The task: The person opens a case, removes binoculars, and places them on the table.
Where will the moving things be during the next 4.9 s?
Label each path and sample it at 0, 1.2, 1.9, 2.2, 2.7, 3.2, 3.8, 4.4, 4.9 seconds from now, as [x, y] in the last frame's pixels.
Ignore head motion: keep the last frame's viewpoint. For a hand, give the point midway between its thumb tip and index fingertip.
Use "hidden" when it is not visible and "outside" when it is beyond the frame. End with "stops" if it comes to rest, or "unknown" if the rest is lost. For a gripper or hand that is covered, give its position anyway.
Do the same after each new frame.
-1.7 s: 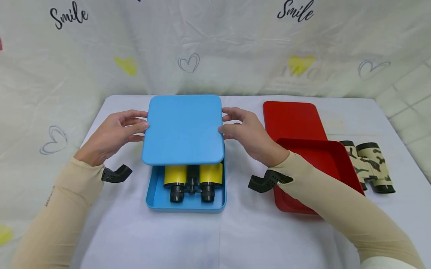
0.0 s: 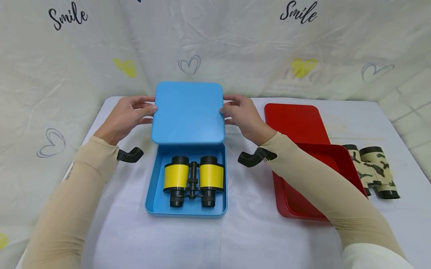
light blue case lid: [189, 113] [191, 108] [194, 110] [194, 113] [195, 116] [197, 119] [196, 121] stops
left hand: [161, 102] [168, 99] [172, 104] [173, 108] [174, 111] [176, 115] [175, 115] [170, 121] [171, 132]
right hand: [227, 102] [228, 99] [229, 103] [228, 106] [227, 109] [228, 111] [229, 113] [227, 116] [221, 122]

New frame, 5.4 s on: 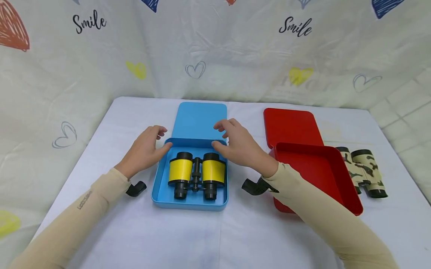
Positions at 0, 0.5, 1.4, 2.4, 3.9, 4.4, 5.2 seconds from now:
left hand: [172, 138] [172, 143] [171, 146] [167, 155] stops
right hand: [219, 136] [211, 154] [204, 163] [197, 179] [199, 178] [198, 178] [196, 180]

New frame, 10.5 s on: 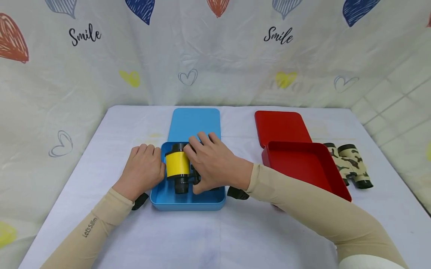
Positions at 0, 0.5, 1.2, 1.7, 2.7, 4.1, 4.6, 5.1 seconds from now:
yellow and black binoculars: [193, 167] [200, 165] [209, 164] [216, 163] [227, 158] [237, 155] [241, 156] [245, 156]
right hand: [196, 171] [203, 170] [213, 168] [218, 166] [228, 161] [239, 159] [244, 158] [247, 158]

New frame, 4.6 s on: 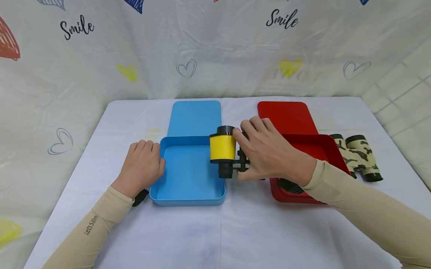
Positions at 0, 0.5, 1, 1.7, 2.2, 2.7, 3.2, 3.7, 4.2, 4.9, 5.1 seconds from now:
yellow and black binoculars: [240, 151] [244, 151] [247, 152] [247, 154] stops
right hand: [243, 154] [247, 154] [249, 155] [250, 157] stops

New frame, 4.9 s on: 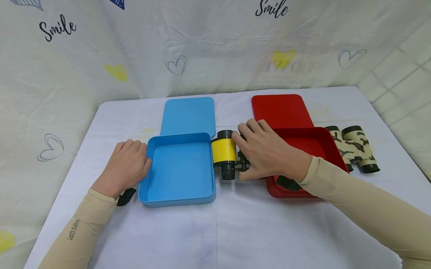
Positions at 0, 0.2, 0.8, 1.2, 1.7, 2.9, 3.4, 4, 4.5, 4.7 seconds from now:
right hand: [243, 156] [243, 156] [243, 155] [243, 154] [243, 153] [245, 163] stops

